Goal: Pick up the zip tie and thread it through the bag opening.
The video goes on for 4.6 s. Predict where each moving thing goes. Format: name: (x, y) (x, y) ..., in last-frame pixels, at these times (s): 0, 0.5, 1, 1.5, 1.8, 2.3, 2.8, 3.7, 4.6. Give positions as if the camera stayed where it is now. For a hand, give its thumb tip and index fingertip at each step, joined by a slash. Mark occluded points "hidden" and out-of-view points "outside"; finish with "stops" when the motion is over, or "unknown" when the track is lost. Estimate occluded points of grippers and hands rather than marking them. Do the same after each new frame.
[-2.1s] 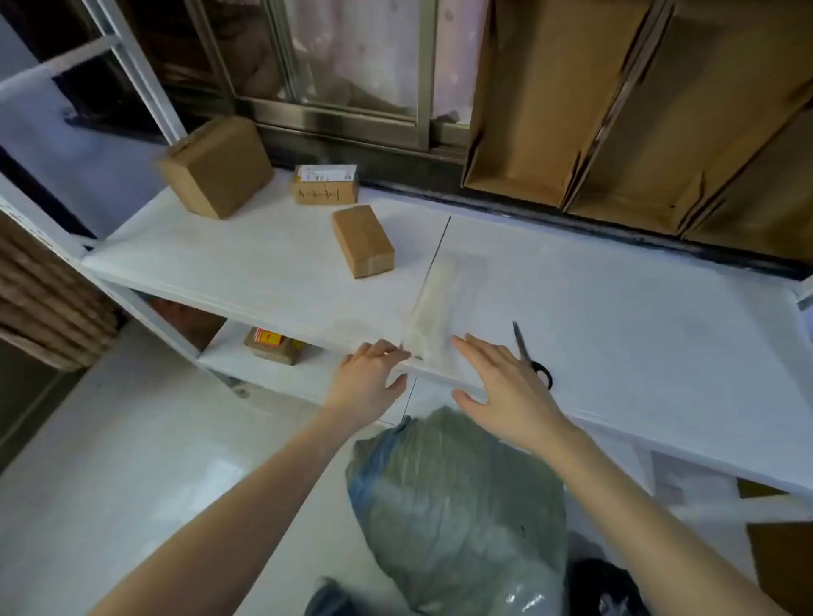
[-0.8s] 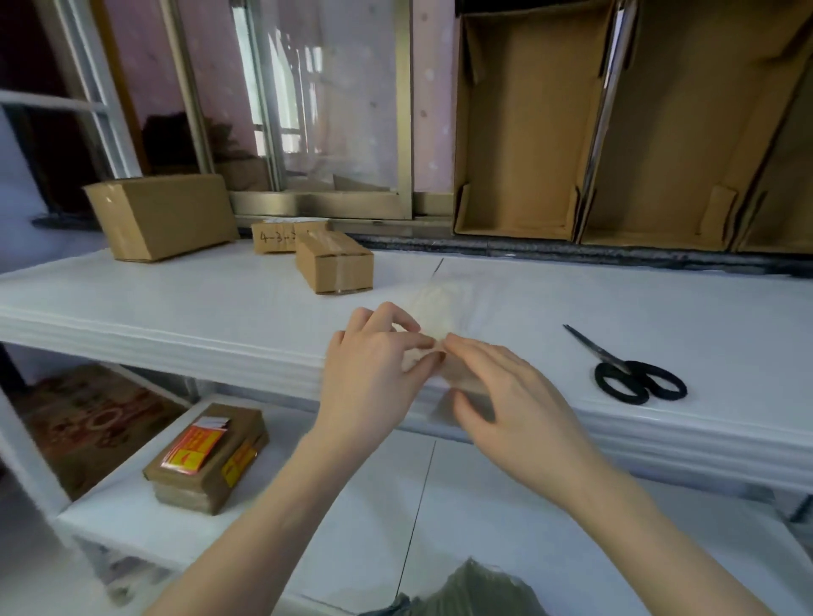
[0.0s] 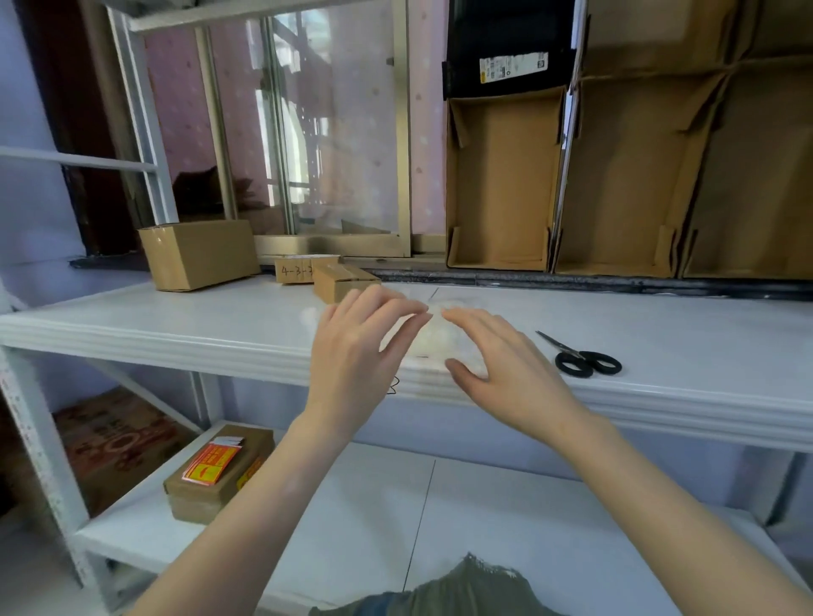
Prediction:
white plastic zip tie: (429, 318) (481, 440) outside outside outside outside outside hidden hidden
green woven sack: (457, 594) (457, 594) (457, 594) (457, 594) (457, 594) (457, 594) outside outside outside
left hand: (422, 309)/(418, 311) (520, 309)/(499, 323) outside outside outside outside outside outside/(633, 603) (543, 611)/outside
right hand: (446, 353)/(439, 305) (460, 389)/(458, 405) outside outside outside outside outside outside outside

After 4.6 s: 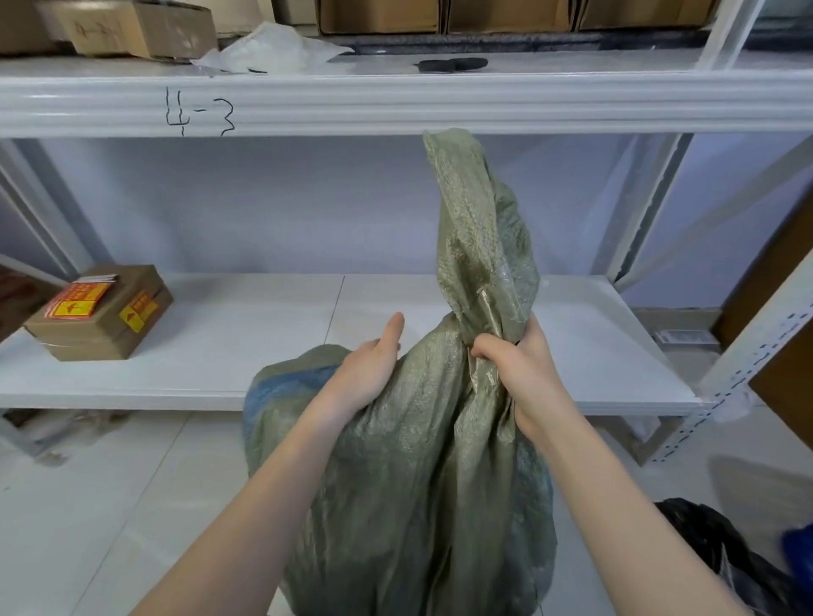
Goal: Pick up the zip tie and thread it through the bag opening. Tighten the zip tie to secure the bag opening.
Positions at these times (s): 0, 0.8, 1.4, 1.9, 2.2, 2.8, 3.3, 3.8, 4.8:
white plastic zip tie: hidden hidden hidden hidden hidden (506, 370) (526, 332) (520, 320) (462, 352)
green woven sack: (426, 438) (450, 426) (442, 428) (450, 438) (452, 439) (435, 439) (434, 446) (432, 448) (430, 453)
left hand: (409, 312)/(414, 351) (435, 305)/(476, 296) (401, 283)/(422, 327) (507, 383)/(500, 310) (517, 385)/(484, 302) (454, 356)/(442, 298) (449, 324)/(451, 333) (453, 331)/(454, 315) (443, 336)/(416, 321)
right hand: (471, 347)/(479, 307) (441, 330)/(461, 302) (459, 337)/(470, 308) (460, 336)/(455, 309) (450, 331)/(453, 295) (464, 329)/(506, 320) (539, 286)/(515, 318) (559, 296)/(527, 315) (457, 335)/(458, 351)

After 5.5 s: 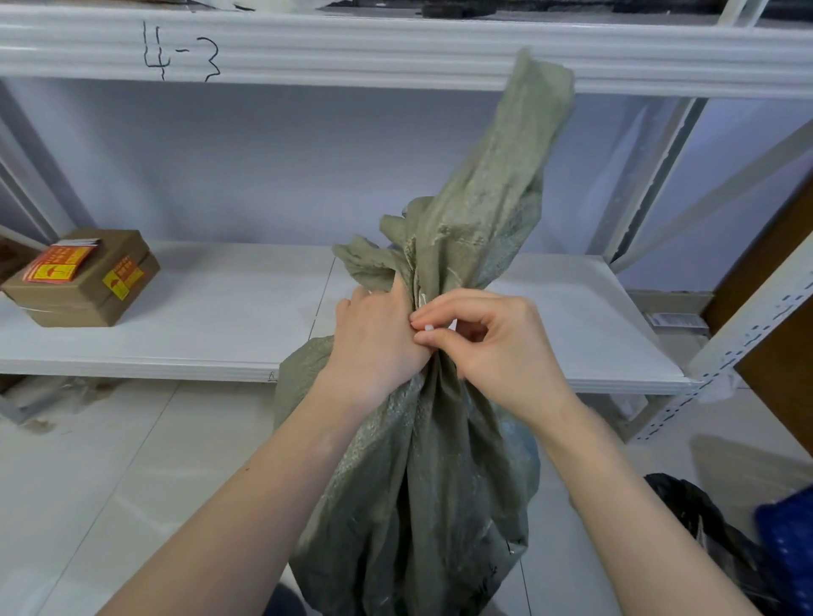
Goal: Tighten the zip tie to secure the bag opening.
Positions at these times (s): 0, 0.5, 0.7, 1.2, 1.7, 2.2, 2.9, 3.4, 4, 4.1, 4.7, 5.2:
white plastic zip tie: (432, 328) (435, 313) (446, 310) (448, 312) (441, 321) (418, 305) (440, 295) (450, 304) (453, 307) (452, 307) (453, 309) (455, 319)
left hand: (419, 311)/(403, 299) (437, 316)/(411, 310) (452, 334)/(440, 286) (431, 305)/(424, 284) (434, 323)/(424, 290) (414, 305)/(428, 263) (434, 295)/(432, 293) (442, 305)/(445, 299) (443, 311)/(446, 303) (444, 309)/(443, 300) (457, 321)/(460, 301) (455, 320)/(453, 316)
right hand: (418, 332)/(414, 331) (429, 314)/(417, 315) (439, 312)/(432, 317) (436, 316)/(428, 310) (431, 327)/(417, 306) (427, 326)/(420, 324) (438, 320)/(447, 311) (452, 310)/(458, 300) (446, 315)/(449, 306) (445, 314)/(447, 307) (451, 312)/(439, 288) (453, 312)/(445, 280)

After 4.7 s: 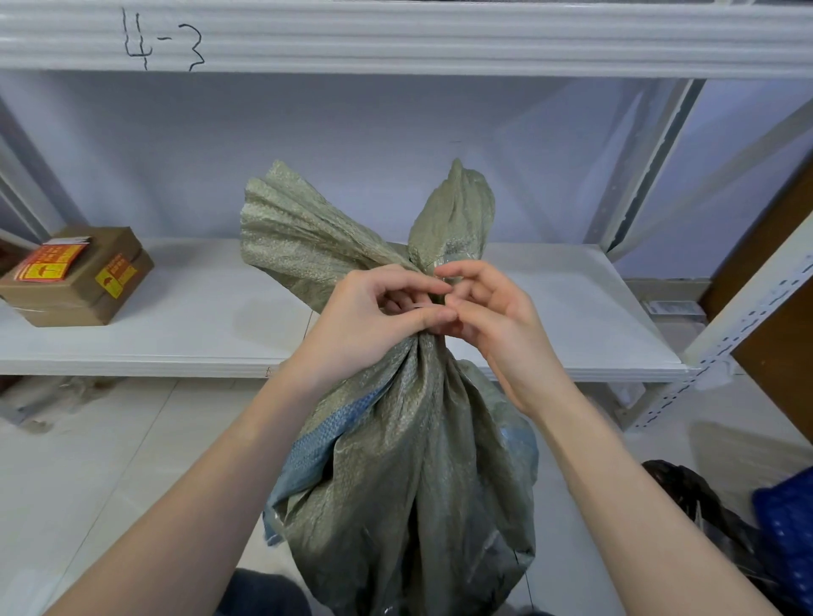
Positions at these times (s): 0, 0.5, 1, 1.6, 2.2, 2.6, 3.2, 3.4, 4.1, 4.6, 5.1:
white plastic zip tie: (447, 300) (449, 309) (447, 305) (435, 306) (440, 315) (433, 316) (443, 325) (440, 323) (441, 321) (443, 317) (447, 312)
left hand: (451, 311)/(454, 291) (449, 310)/(448, 306) (444, 303)/(440, 304) (433, 310)/(438, 305) (420, 319)/(420, 316) (420, 320)/(419, 318) (423, 332)/(417, 330) (422, 330)/(415, 329) (415, 325)/(409, 325) (414, 326)/(409, 326) (411, 316)/(410, 272)
right hand: (445, 302)/(433, 278) (447, 303)/(439, 270) (461, 297)/(452, 268) (435, 298)/(428, 339) (467, 294)/(458, 332) (440, 296)/(440, 337) (432, 310)/(445, 349) (439, 306)/(432, 342) (452, 307)/(434, 333) (441, 306)/(435, 333) (455, 302)/(468, 250)

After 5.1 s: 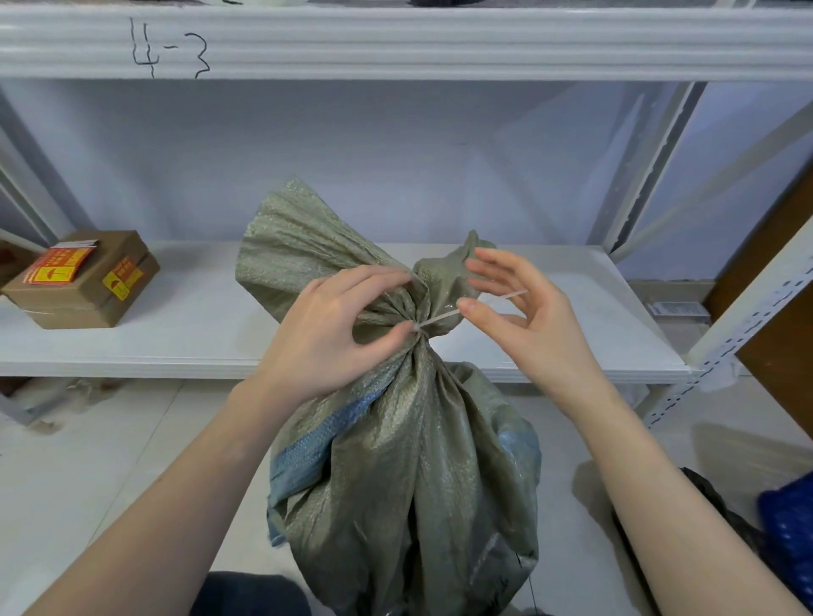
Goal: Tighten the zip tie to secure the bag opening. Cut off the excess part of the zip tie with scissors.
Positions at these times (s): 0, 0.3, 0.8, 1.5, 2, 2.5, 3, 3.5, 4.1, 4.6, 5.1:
white plastic zip tie: (451, 312) (451, 312) (451, 312) (451, 312) (451, 312) (451, 312) (451, 312) (451, 312) (430, 307) (393, 294) (410, 283)
black-handled scissors: (445, 3) (445, 3) (445, 3) (445, 3) outside (479, 94) (423, 218) (455, 269) (476, 310) (466, 347) (460, 350)
left hand: (413, 318)/(412, 275) (419, 297)/(410, 220) (406, 160)/(382, 26) (401, 68)/outside (401, 58)/outside (468, 5)/(505, 85) (452, 228)/(459, 209) (440, 273)/(464, 251) (418, 315)/(425, 310) (397, 301)/(399, 304) (412, 295)/(405, 298)
right hand: (456, 304)/(469, 253) (457, 287)/(470, 210) (470, 135)/(478, 11) (432, 41)/outside outside (503, 106)/(506, 92) (509, 282)/(473, 240) (448, 306)/(454, 312) (448, 349)/(493, 345) (460, 386)/(490, 370) (465, 379)/(499, 384)

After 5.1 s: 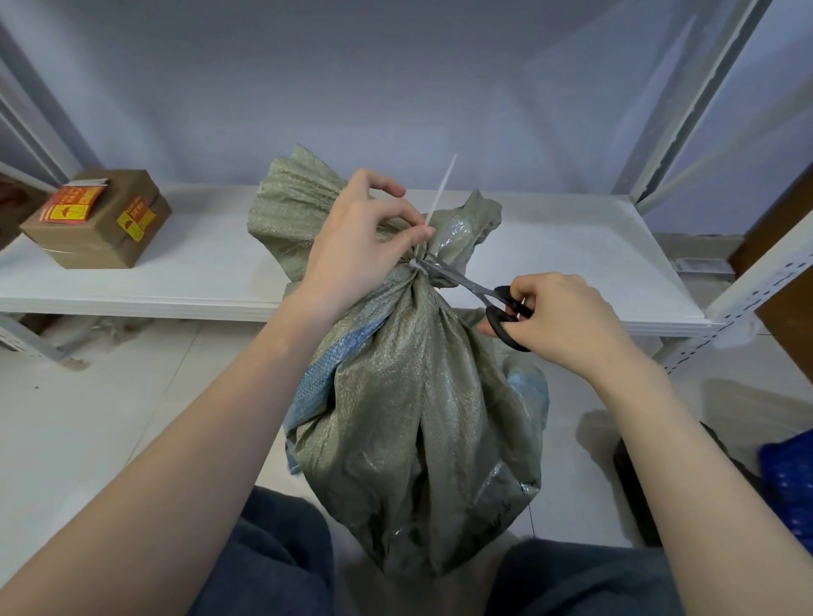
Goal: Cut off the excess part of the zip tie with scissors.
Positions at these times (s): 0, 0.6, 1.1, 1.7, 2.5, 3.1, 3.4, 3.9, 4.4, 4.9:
white plastic zip tie: (431, 213) (446, 216) (444, 218) (446, 223) (449, 227) (456, 227) (447, 185) (495, 205) (532, 100) outside
black-handled scissors: (478, 290) (465, 284) (460, 286) (457, 286) (444, 286) (446, 283) (448, 280) (486, 242) (493, 127) outside
left hand: (432, 228)/(424, 232) (448, 229)/(436, 235) (446, 229)/(435, 237) (443, 232)/(434, 237) (446, 236)/(439, 242) (453, 235)/(446, 242) (441, 206)/(439, 213) (483, 246)/(482, 260) (490, 143)/(500, 157) outside
right hand: (483, 317)/(517, 322) (472, 301)/(504, 310) (466, 303)/(499, 312) (472, 303)/(509, 313) (446, 304)/(487, 305) (453, 296)/(491, 303) (457, 299)/(502, 308) (488, 267)/(523, 286) (462, 191)/(492, 194) (431, 31)/outside

